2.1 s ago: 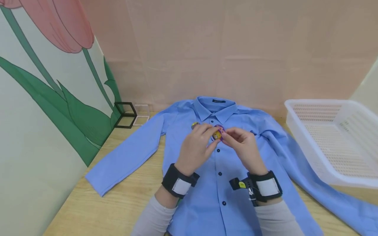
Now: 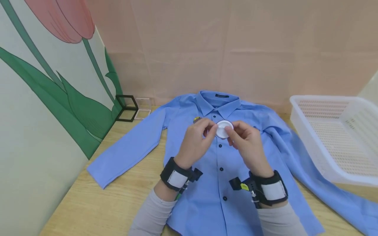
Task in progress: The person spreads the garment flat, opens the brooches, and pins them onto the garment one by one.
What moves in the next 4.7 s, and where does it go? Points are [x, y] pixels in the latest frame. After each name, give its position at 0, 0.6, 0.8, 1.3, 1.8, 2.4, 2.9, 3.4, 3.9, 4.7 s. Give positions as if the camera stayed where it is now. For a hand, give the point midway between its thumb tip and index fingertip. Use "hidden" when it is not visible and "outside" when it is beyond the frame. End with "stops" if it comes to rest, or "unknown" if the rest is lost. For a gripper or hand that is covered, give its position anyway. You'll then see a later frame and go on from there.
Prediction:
round purple and yellow brooch: [224, 129] [226, 131] [226, 132] [224, 131] [222, 131] [222, 131] [219, 132] [211, 131] [196, 129] [194, 126]
left hand: [227, 129] [228, 132] [228, 133] [227, 131] [226, 131] [233, 132] [232, 134] [222, 132] [208, 131] [205, 128]
right hand: [235, 128] [235, 129] [235, 129] [234, 129] [234, 129] [234, 130] [231, 131] [228, 132] [224, 126] [212, 122]

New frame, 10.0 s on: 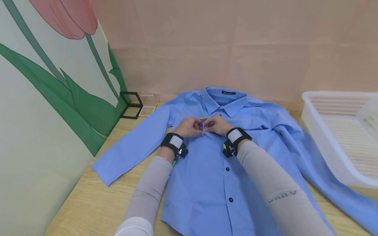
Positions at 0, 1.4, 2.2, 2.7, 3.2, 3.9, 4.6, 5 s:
left hand: [212, 130] [213, 125] [213, 126] [214, 127] [213, 129] [212, 131] [197, 137] [192, 134]
right hand: [215, 128] [216, 124] [213, 125] [213, 126] [223, 122] [228, 125] [228, 125] [228, 128]

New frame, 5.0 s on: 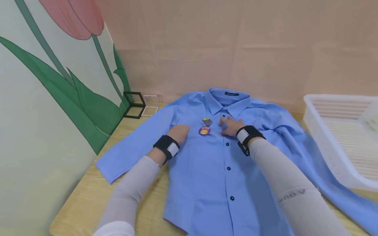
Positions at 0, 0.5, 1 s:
left hand: [194, 134] [199, 134] [210, 130]

